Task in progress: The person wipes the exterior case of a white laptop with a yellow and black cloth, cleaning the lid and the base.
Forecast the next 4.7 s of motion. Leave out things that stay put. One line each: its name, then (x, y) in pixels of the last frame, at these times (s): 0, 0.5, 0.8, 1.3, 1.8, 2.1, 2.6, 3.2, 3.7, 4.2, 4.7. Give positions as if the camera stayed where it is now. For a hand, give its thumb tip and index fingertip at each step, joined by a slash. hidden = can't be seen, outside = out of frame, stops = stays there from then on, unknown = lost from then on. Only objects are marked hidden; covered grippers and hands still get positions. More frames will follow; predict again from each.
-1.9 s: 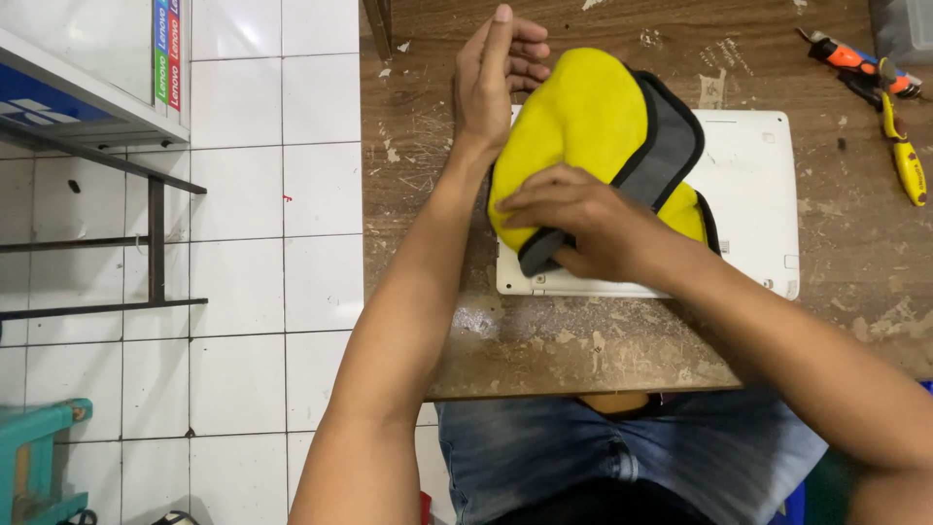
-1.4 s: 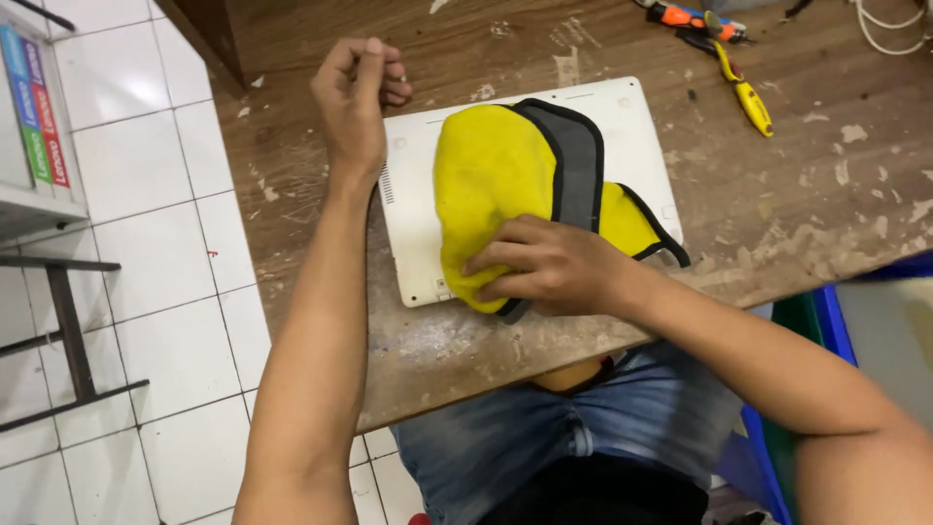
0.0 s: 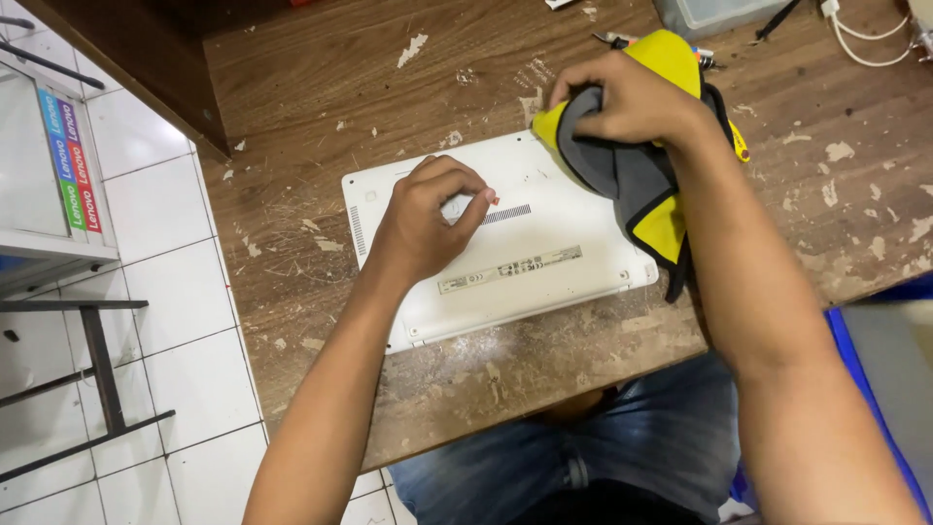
yellow and black cloth: (641, 153) (694, 157) (688, 161) (684, 171) (676, 181) (590, 165) (582, 160) (678, 195) (671, 206) (667, 210) (671, 222)
left hand: (494, 199)/(492, 202) (489, 191)/(488, 195) (496, 193)/(496, 197) (500, 195)/(500, 196) (496, 196)/(498, 196) (496, 198)/(495, 201) (510, 229)/(513, 199) (498, 205)/(496, 190) stops
right hand: (584, 127)/(554, 116) (746, 121)/(722, 119) (780, 144)/(716, 108) (859, 48)/(807, 47) (645, 142)/(664, 130) (573, 174)/(579, 161) (517, 209)/(506, 197) (620, 114)/(626, 113) (605, 117)/(609, 113) (602, 122)/(595, 118) (605, 134)/(600, 132)

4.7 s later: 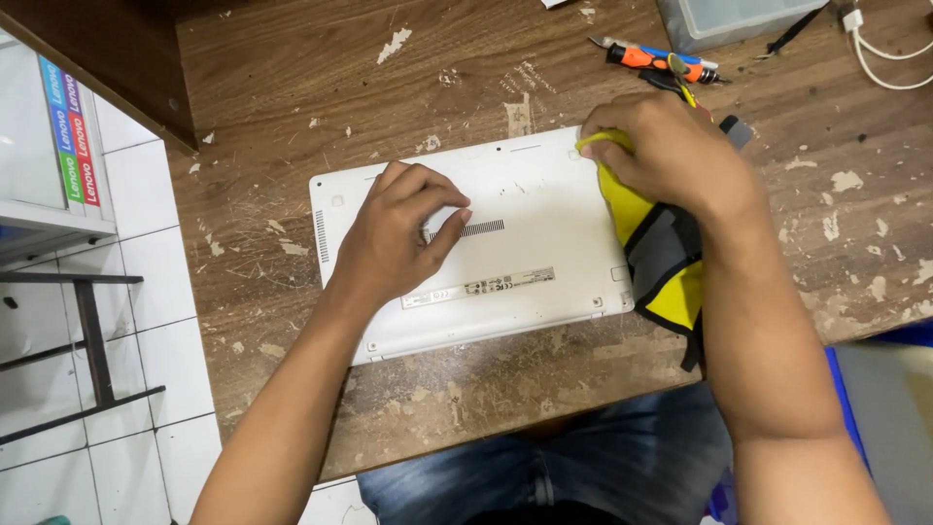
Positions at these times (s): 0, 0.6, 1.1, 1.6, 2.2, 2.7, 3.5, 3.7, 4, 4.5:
yellow and black cloth: (659, 241) (657, 254) (647, 244) (652, 238) (658, 249) (636, 245) (650, 243) (661, 242) stops
white laptop: (471, 244) (471, 244) (471, 244) (469, 244) (480, 287) stops
left hand: (469, 216)/(467, 206) (497, 258)/(506, 212) (473, 212)/(452, 160) (471, 212)/(447, 158) (492, 240)/(463, 183) (488, 240)/(463, 184) stops
right hand: (592, 144)/(588, 141) (620, 152)/(622, 157) (592, 133)/(603, 124) (598, 147)/(594, 131) (605, 165)/(574, 154) (559, 179)/(556, 167) (587, 159)/(580, 148) (608, 157)/(601, 149) (611, 162)/(605, 154) (612, 164)/(608, 158)

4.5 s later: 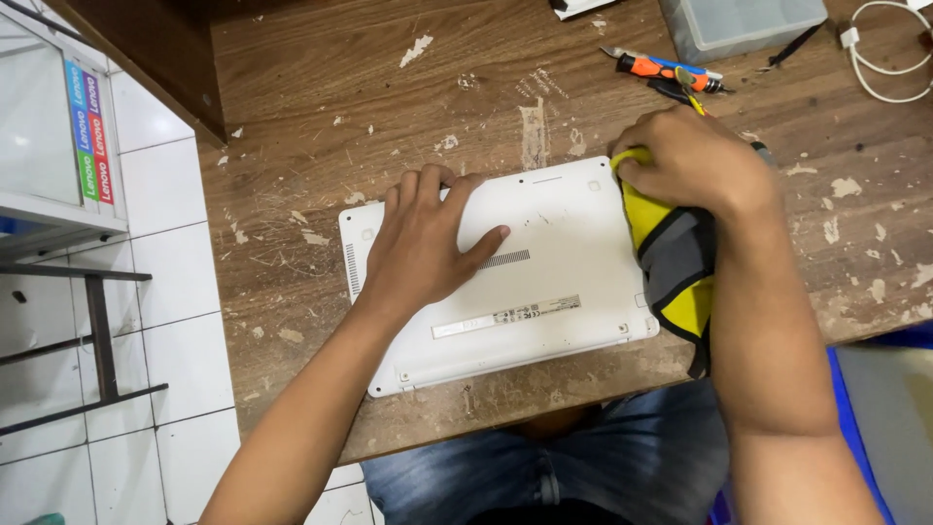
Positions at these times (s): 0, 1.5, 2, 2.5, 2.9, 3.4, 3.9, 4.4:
yellow and black cloth: (671, 251) (639, 260) (642, 257) (646, 263) (645, 253) (642, 255) (639, 266) (683, 262)
right hand: (623, 168)/(618, 162) (567, 198)/(548, 192) (571, 193)/(551, 189) (569, 209)/(550, 202) (580, 173)/(567, 164) (578, 177)/(564, 168) (565, 188)/(554, 183) (628, 176)/(611, 176)

